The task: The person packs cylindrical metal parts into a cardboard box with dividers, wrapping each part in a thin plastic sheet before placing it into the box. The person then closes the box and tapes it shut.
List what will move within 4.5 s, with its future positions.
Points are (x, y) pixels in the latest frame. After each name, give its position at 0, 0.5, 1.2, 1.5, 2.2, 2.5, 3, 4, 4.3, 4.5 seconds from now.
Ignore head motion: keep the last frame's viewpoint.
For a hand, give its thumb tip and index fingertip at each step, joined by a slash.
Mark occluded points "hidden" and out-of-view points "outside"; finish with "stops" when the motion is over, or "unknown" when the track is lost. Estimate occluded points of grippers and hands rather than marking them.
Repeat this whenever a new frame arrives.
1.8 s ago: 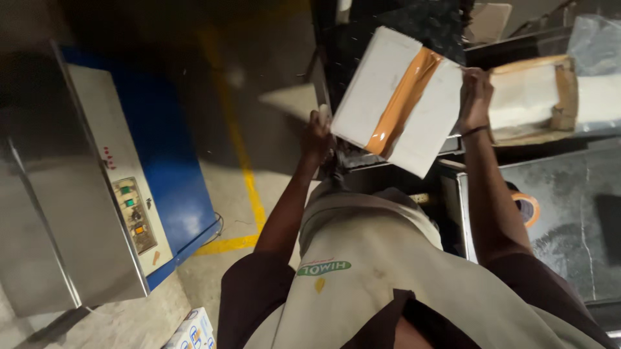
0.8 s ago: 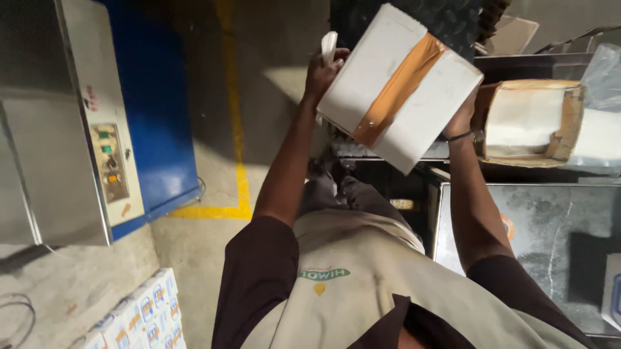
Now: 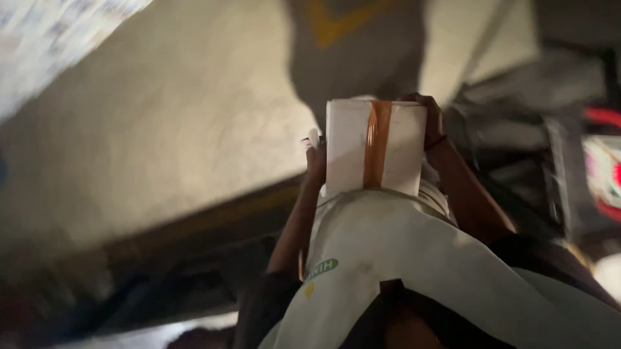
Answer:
white carton sealed with brown tape: (375, 147) (197, 161) (20, 150) outside outside outside outside hidden hidden hidden
bundle of white plastic sheets: (313, 140) (192, 197) (57, 187) outside outside outside outside outside (21, 100) (50, 98)
left hand: (328, 135)/(335, 141) (186, 186)/(196, 180) (43, 177)/(53, 169) outside outside outside outside (10, 148)/(4, 143) (34, 115)/(31, 109) (62, 113)/(59, 110)
right hand: (419, 87)/(394, 93) (146, 124)/(149, 135) outside outside outside outside outside (4, 211)/(7, 208) (67, 221)/(70, 219) (107, 210)/(116, 210)

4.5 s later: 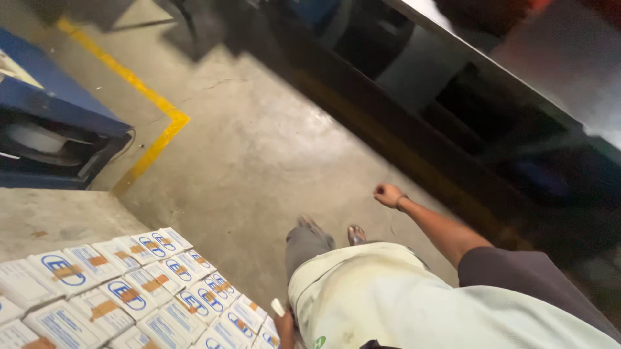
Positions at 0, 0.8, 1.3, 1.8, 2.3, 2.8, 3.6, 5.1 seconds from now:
bundle of white plastic sheets: (279, 310) (143, 87) outside outside outside outside outside outside
left hand: (293, 297)/(294, 303) (150, 63)/(153, 71) outside outside outside outside outside outside
right hand: (365, 193)/(366, 189) (300, 80)/(304, 86) outside outside outside outside outside outside

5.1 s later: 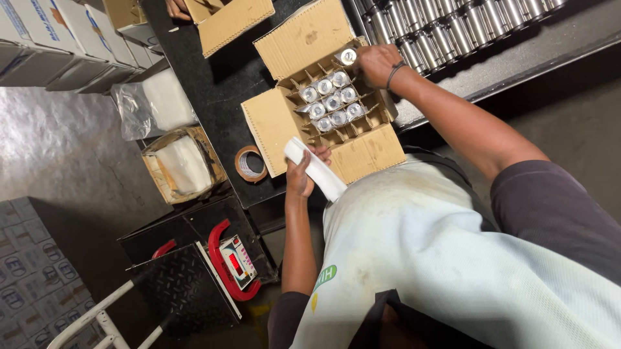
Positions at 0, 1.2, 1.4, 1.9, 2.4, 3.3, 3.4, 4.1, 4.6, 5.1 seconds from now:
bundle of white plastic sheets: (314, 169) (327, 114) (334, 116) (340, 111) (338, 116) (324, 144) (326, 138) (338, 150) (319, 149) (316, 164)
shiny metal cylinder: hidden hidden outside (410, 76) (384, 106) (335, 115) (345, 126) (327, 125) (343, 123) (351, 109)
thin clear plastic sheet: hidden (350, 102) (360, 94) (366, 84) (348, 83) (304, 95) (325, 122) (312, 123) (318, 116) (338, 137)
left hand: (308, 146)/(314, 142) (341, 110)/(334, 117) (351, 113)/(345, 119) (354, 103)/(350, 107) (349, 107)/(349, 109) (332, 136)/(327, 128) (333, 132)/(330, 130) (340, 145)/(340, 136) (329, 149)/(331, 139) (320, 136)/(325, 143)
right hand: (361, 73)/(353, 74) (436, 11)/outside outside (424, 62)/(419, 80) (399, 99)/(396, 113) (347, 122)/(351, 111) (344, 131)/(348, 112) (347, 118)/(347, 110) (334, 128)/(338, 111) (338, 109)/(327, 95)

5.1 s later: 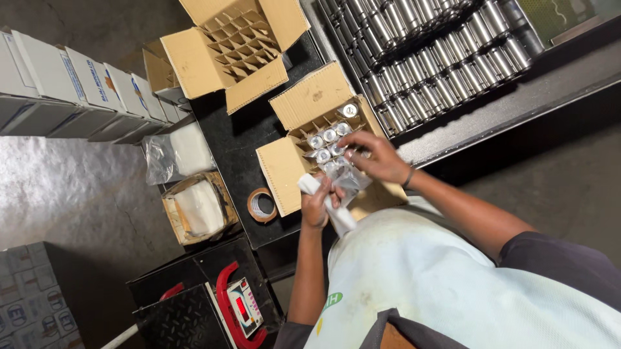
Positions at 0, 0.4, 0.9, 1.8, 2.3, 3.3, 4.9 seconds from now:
bundle of white plastic sheets: (326, 204) (348, 205) (317, 216) (322, 200) (355, 166) (343, 156) (355, 173)
shiny metal cylinder: (357, 153) (416, 125) (345, 189) (335, 181) stops
shiny metal cylinder: hidden hidden hidden hidden hidden (446, 80) (320, 188)
thin clear plastic sheet: (346, 178) (356, 198) (334, 190) hidden hidden hidden hidden
thin clear plastic sheet: hidden hidden hidden hidden hidden (366, 156) (320, 189)
left hand: (330, 178)/(335, 184) (360, 207)/(361, 210) (323, 196)/(315, 185) (317, 181)/(313, 177) (343, 149)/(344, 137) (352, 149)/(347, 148) (346, 156)/(348, 148)
right hand: (346, 153)/(336, 142) (452, 132)/(412, 113) (347, 198)/(340, 181) (332, 186)/(340, 177) (359, 159)/(363, 153) (432, 68)/(441, 79) (364, 145)/(368, 148)

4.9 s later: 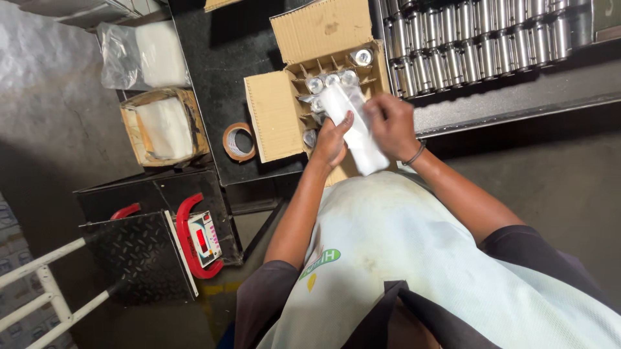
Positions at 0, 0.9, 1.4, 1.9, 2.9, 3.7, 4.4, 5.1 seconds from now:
bundle of white plastic sheets: (351, 130) (330, 112) (314, 140) (300, 167) (316, 136) (330, 124) (303, 143) (303, 148)
shiny metal cylinder: hidden hidden (350, 134) (310, 118) hidden (318, 116) stops
shiny metal cylinder: hidden hidden hidden hidden (413, 78) (410, 73) (333, 128) (311, 108)
thin clear plastic sheet: (355, 103) (356, 98) (343, 130) hidden hidden hidden hidden hidden
thin clear plastic sheet: hidden hidden hidden hidden (352, 120) (343, 111) (329, 124) hidden
left hand: (347, 110)/(350, 101) (342, 108)/(335, 112) (322, 122)/(324, 117) (297, 151)/(302, 144) (331, 114)/(330, 112) (340, 122)/(335, 117) (297, 116)/(300, 118) (303, 131)/(301, 120)
right hand: (371, 104)/(374, 108) outside/(430, 6) (353, 124)/(346, 116) (315, 122)/(305, 112) (354, 109)/(361, 114) (398, 81)/(419, 96) (332, 118)/(328, 122) (313, 127)/(315, 119)

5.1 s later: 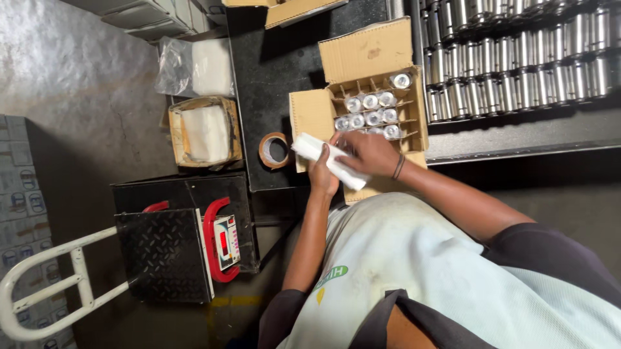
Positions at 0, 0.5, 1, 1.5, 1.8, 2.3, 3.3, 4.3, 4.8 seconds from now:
bundle of white plastic sheets: (330, 162) (359, 154) (351, 134) (345, 143) (325, 165) (321, 162) (342, 134) (336, 168) (346, 156)
shiny metal cylinder: hidden (461, 99) (454, 96) (376, 139) (341, 105) (340, 110) (342, 109) hidden hidden
shiny metal cylinder: hidden hidden hidden hidden hidden (438, 64) (441, 65) (347, 96) (344, 96)
thin clear plastic sheet: hidden (380, 145) (378, 132) (366, 139) (340, 110) hidden hidden hidden hidden
thin clear plastic sheet: hidden hidden hidden hidden hidden hidden (372, 134) (346, 100) (344, 98)
left hand: (331, 146)/(330, 136) (374, 137)/(375, 139) (365, 138)/(356, 144) (355, 124)/(357, 127) (320, 136)/(326, 145) (328, 148)/(329, 139) (359, 135)/(354, 140) (338, 153)/(341, 146) (354, 134)/(357, 132)
right hand: (342, 142)/(345, 135) (385, 144)/(383, 123) (441, 108)/(453, 116) (372, 134)/(370, 126) (335, 114)/(331, 99) (331, 126)/(334, 117) (430, 71)/(443, 80) (350, 104)/(348, 75) (378, 124)/(380, 129)

